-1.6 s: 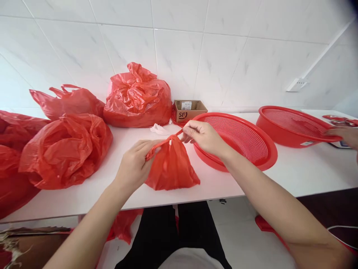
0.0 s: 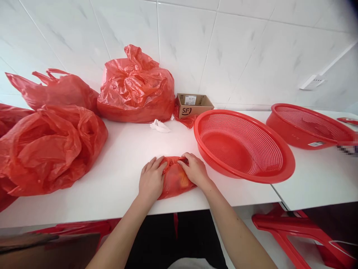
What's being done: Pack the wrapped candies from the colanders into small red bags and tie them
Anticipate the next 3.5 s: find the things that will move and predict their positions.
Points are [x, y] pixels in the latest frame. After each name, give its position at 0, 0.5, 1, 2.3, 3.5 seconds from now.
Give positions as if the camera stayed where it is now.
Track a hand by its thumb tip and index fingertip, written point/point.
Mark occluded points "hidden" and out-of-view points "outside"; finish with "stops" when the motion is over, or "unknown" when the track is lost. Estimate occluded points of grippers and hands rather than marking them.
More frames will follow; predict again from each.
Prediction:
small red bag of candies: [175, 177] [167, 180] [166, 191] [162, 197] [132, 165]
left hand: [161, 171]/[169, 163] [133, 174]/[145, 191] [155, 172]/[157, 162] [154, 174]/[154, 172] [117, 141]/[117, 152]
right hand: [180, 161]/[181, 161] [181, 150]/[184, 160] [161, 151]/[169, 158] [164, 176]/[165, 169] [166, 170]/[164, 145]

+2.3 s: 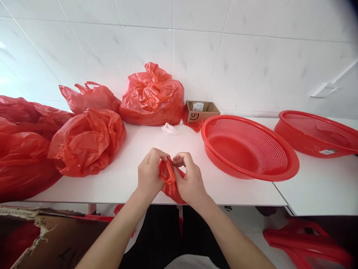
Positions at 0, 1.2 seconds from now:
small red bag of candies: [172, 183] [153, 151]
left hand: [166, 165]/[167, 162] [145, 133]/[144, 141]
right hand: [174, 167]/[175, 161] [177, 159]/[176, 140]

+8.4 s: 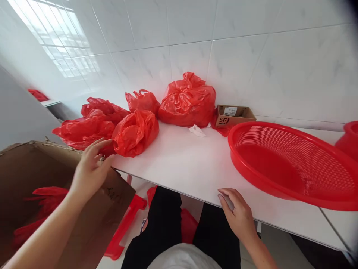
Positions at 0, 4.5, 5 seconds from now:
round crumpled red plastic bag: [136, 133] [143, 134] [159, 128]

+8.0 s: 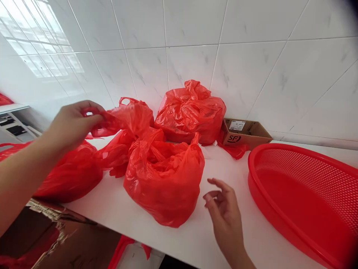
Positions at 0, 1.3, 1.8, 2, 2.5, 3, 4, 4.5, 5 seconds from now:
round crumpled red plastic bag: [119, 152] [122, 148] [122, 146] [122, 146] [123, 143] [123, 143] [108, 130] [115, 134] [111, 135]
large open red bag of spare bags: [165, 178] [165, 178] [165, 199] [168, 197] [168, 197] [189, 197] [138, 171] [163, 185] [176, 195]
left hand: [102, 121]/[105, 116] [146, 155]/[143, 154] unknown
right hand: [207, 194]/[210, 181] [146, 146]/[142, 152] [138, 170]/[133, 180] [138, 152]/[133, 159] [171, 141]/[164, 133] [205, 209]/[208, 201] [172, 174]/[162, 170] [201, 179]/[189, 167] [220, 196]/[209, 179]

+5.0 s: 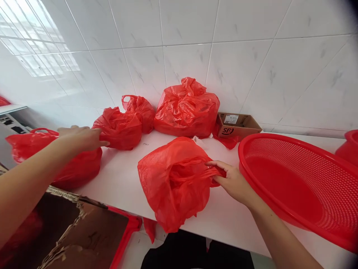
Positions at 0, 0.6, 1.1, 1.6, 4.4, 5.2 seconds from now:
large open red bag of spare bags: [176, 182] [178, 150] [166, 153] stops
red colander with white label: [350, 147] [350, 147] outside outside [310, 179] [310, 179]
small empty red plastic bag: hidden hidden hidden hidden [184, 189] [200, 178]
left hand: [120, 138]/[104, 134] [150, 154]/[154, 144] [225, 241]/[246, 241] unknown
right hand: [213, 176]/[204, 164] [207, 179]/[201, 160] outside outside [202, 195]/[198, 192] [242, 205]/[229, 202]

